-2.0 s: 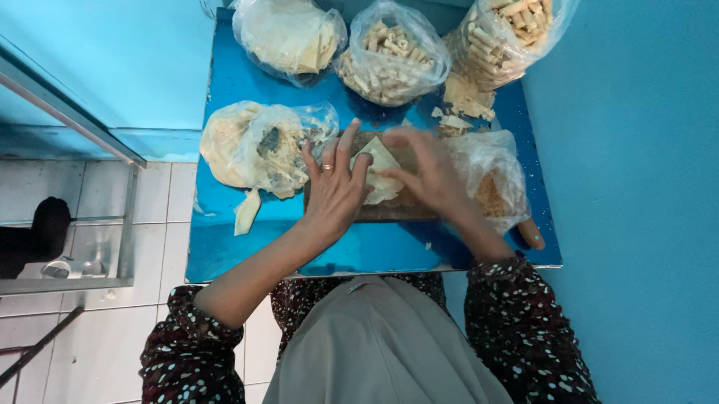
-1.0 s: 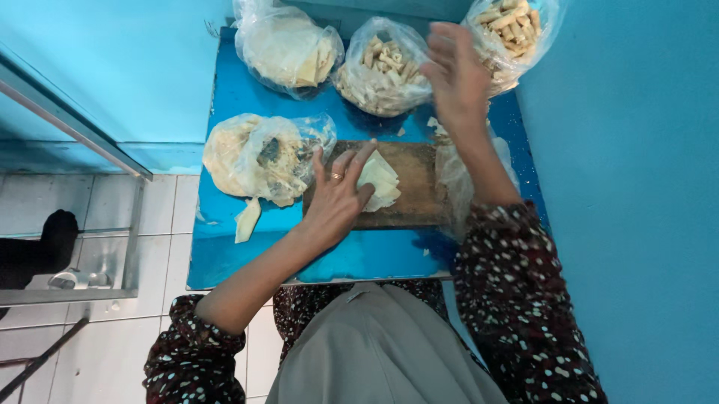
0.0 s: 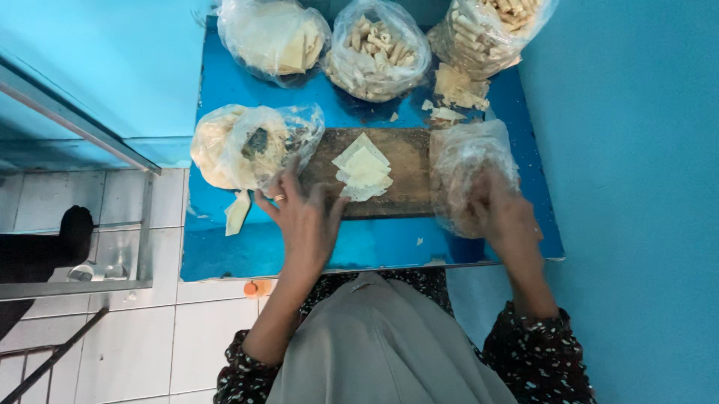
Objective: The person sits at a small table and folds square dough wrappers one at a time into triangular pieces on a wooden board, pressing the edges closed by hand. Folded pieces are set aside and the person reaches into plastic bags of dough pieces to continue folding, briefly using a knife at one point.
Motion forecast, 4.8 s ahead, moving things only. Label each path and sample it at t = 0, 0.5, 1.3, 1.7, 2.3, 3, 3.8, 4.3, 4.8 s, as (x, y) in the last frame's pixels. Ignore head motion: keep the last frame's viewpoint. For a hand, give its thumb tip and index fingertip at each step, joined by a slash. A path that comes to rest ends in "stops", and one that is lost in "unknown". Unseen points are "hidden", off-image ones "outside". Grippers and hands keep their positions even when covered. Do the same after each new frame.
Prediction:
pale dough wrapper: (364, 184) (364, 184) (369, 181) (371, 184) (366, 186) (361, 176) stops
left hand: (344, 202)/(324, 198) (349, 195)/(343, 188) (354, 194)/(354, 179) (352, 197)/(361, 172) (356, 202)/(354, 191) (353, 181)/(345, 175) (354, 185)/(354, 177) stops
right hand: (474, 205)/(484, 175) (369, 188)/(376, 170) (386, 181)/(392, 158) (383, 185)/(389, 159) (377, 191)/(377, 178) (369, 180)/(371, 162) (367, 174)/(372, 158) (370, 187)/(367, 166) (372, 176)/(373, 164)

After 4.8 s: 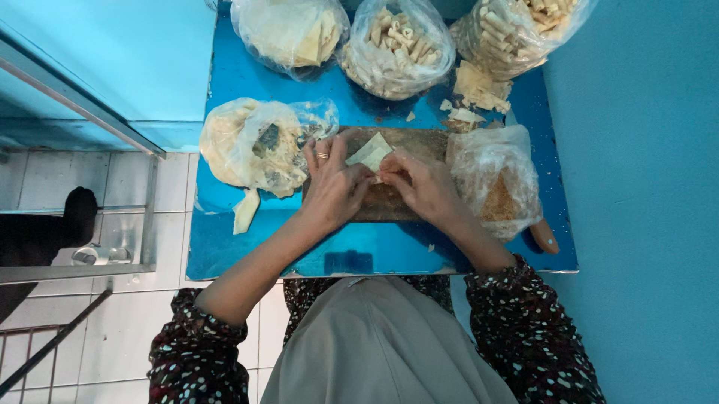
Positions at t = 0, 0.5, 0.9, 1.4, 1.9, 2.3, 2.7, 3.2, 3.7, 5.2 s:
pale dough wrapper: (375, 177) (374, 177) (376, 177) (378, 182) (384, 180) (381, 182) (381, 182) (385, 182) (383, 184) (389, 202)
left hand: (367, 182)/(365, 176) (376, 186)/(367, 178) (369, 186)/(367, 176) (370, 188)/(367, 182) (371, 193)/(368, 185) (372, 190)/(369, 182) (369, 193)/(368, 183) (365, 198)/(367, 182) (368, 196)/(371, 180) (363, 183)/(356, 172)
right hand: (384, 176)/(386, 164) (383, 176)/(390, 159) (384, 175)/(392, 157) (387, 188)/(391, 173) (387, 186)/(403, 151) (387, 176)/(392, 149) (385, 176)/(391, 165) (392, 172)/(396, 146) (385, 175)/(385, 146) (404, 205)/(407, 166)

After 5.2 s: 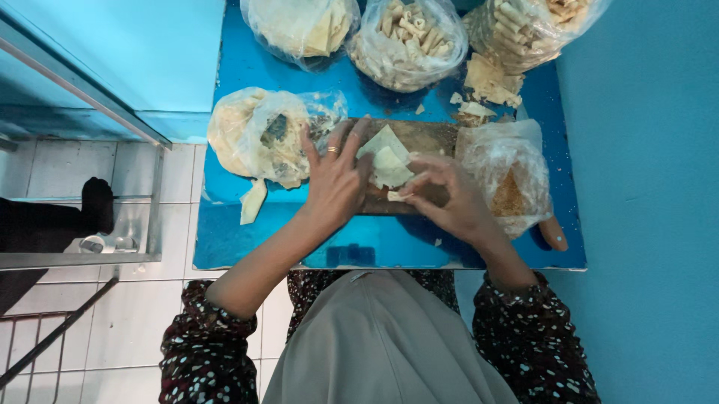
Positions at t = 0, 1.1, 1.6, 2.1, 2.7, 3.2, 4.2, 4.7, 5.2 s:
pale dough wrapper: (395, 195) (358, 187) (360, 194) (355, 200) (351, 194) stops
left hand: (370, 176)/(362, 164) (341, 211)/(340, 192) (354, 214)/(349, 197) (351, 211)/(341, 190) (327, 200)/(325, 190) (347, 217)/(345, 205) (346, 201)/(344, 198) (343, 203)/(344, 195) (319, 198)/(307, 177)
right hand: (410, 199)/(415, 159) (377, 193)/(378, 155) (372, 206)/(374, 184) (366, 211)/(361, 189) (368, 210)/(363, 196) (361, 212)/(358, 195) (360, 199)/(359, 187) (355, 195)/(359, 179) (349, 184)/(342, 168)

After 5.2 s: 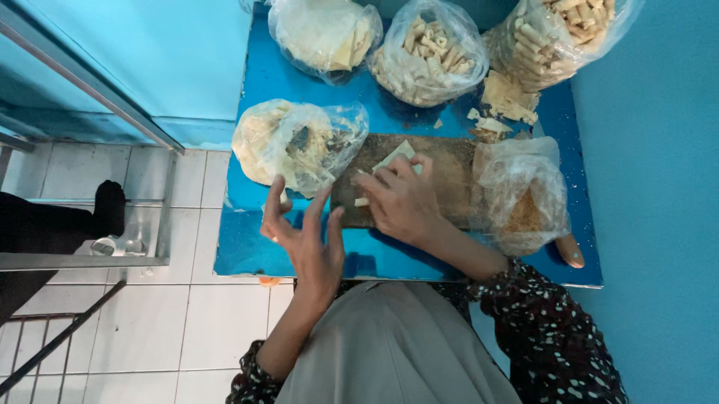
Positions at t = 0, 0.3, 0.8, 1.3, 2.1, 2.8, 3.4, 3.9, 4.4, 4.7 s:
pale dough wrapper: (364, 202) (365, 191) (372, 182) hidden hidden hidden hidden hidden hidden hidden
left hand: (337, 208)/(327, 187) (333, 227)/(324, 206) (347, 220)/(341, 198) (375, 198)/(366, 180) (370, 176)/(365, 166) (376, 191)/(365, 179) (379, 187)/(374, 181) (382, 193)/(396, 175) (386, 188)/(385, 180) (388, 190)/(389, 177)
right hand: (366, 194)/(359, 179) (359, 171)/(356, 148) (378, 189)/(379, 153) (451, 38)/(465, 1) (505, 219)/(518, 177) (434, 190)/(446, 173) (428, 185)/(436, 158) (418, 185)/(426, 157) (419, 192)/(425, 163) (423, 195)/(430, 164)

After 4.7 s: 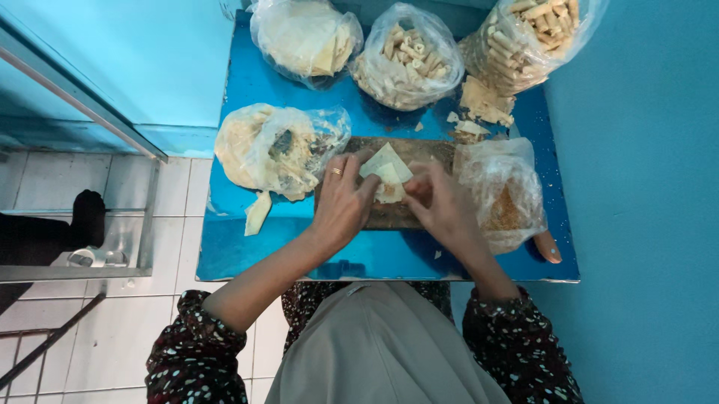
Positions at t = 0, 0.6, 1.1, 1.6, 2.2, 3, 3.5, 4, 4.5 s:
pale dough wrapper: (389, 186) (385, 187) (381, 187) (385, 182) (386, 181) (388, 176) stops
left hand: (372, 192)/(373, 179) (376, 193)/(375, 176) (375, 186)/(366, 183) (378, 190)/(370, 179) (369, 186)/(364, 181) (374, 178)/(375, 174) (377, 177)/(377, 172) (375, 176)/(376, 171) (377, 153)/(389, 127)
right hand: (407, 197)/(413, 165) (397, 189)/(408, 160) (390, 194)/(400, 155) (383, 203)/(397, 157) (390, 188)/(392, 164) (395, 173)/(400, 158) (393, 173)/(402, 147) (390, 172)/(401, 148) (393, 167)/(390, 147)

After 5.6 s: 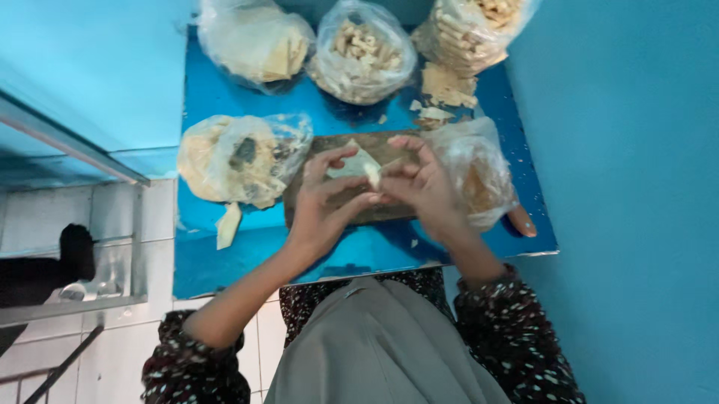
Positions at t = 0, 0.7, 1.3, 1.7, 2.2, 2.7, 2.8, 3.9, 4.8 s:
pale dough wrapper: (373, 176) (336, 206) (342, 209) (336, 206) (338, 206) (332, 206) (344, 205) (337, 211) hidden
knife with wooden handle: (519, 219) (515, 215) (478, 222) (383, 228) (379, 228) (403, 217) (396, 220) (377, 225) (511, 199)
left hand: (371, 204)/(365, 183) (336, 212)/(329, 206) (345, 212)/(336, 208) (340, 208)/(334, 206) (338, 210)/(332, 212) (329, 200)/(331, 184) (335, 203)/(333, 196) (338, 220)/(337, 215) (370, 38)/(371, 20)
right hand: (385, 185)/(394, 144) (511, 227)/(529, 177) (486, 243)/(503, 215) (418, 265)/(417, 228) (410, 263)/(402, 232) (441, 261)/(445, 228) (433, 262)/(436, 228) (407, 257)/(400, 228) (504, 210)/(530, 165)

